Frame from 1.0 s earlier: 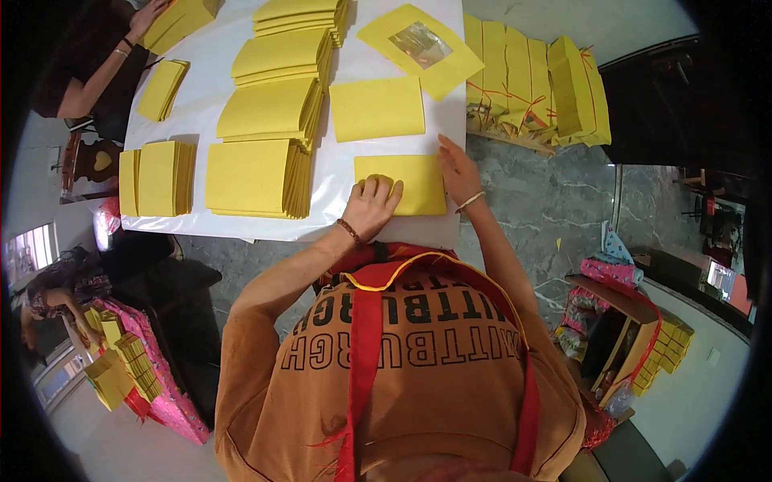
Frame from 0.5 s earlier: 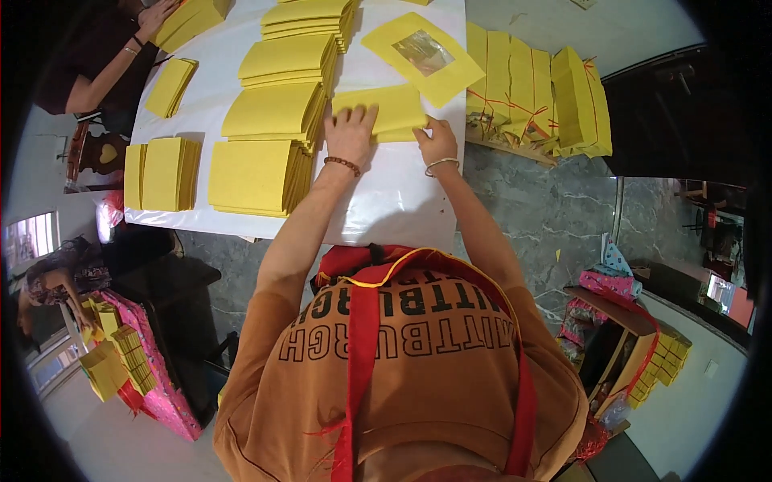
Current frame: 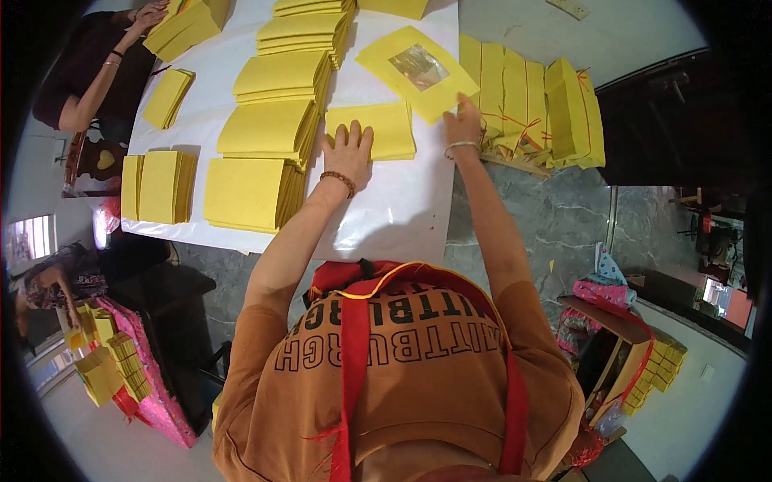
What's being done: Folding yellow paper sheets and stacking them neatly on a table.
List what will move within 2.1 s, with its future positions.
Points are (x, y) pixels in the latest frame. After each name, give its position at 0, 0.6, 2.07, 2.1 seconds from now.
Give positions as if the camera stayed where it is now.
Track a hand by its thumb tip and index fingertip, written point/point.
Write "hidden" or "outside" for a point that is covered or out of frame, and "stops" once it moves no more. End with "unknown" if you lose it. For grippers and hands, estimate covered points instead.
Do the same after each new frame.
small stack of folded yellow papers: (372, 135) (372, 135) (403, 188) (403, 188)
left hand: (365, 162)/(367, 127) (361, 158)/(371, 133) (377, 200)/(376, 177) (377, 199)/(377, 178)
right hand: (443, 114)/(450, 94) (461, 88)/(478, 79) (419, 211)/(452, 157) (418, 209)/(451, 156)

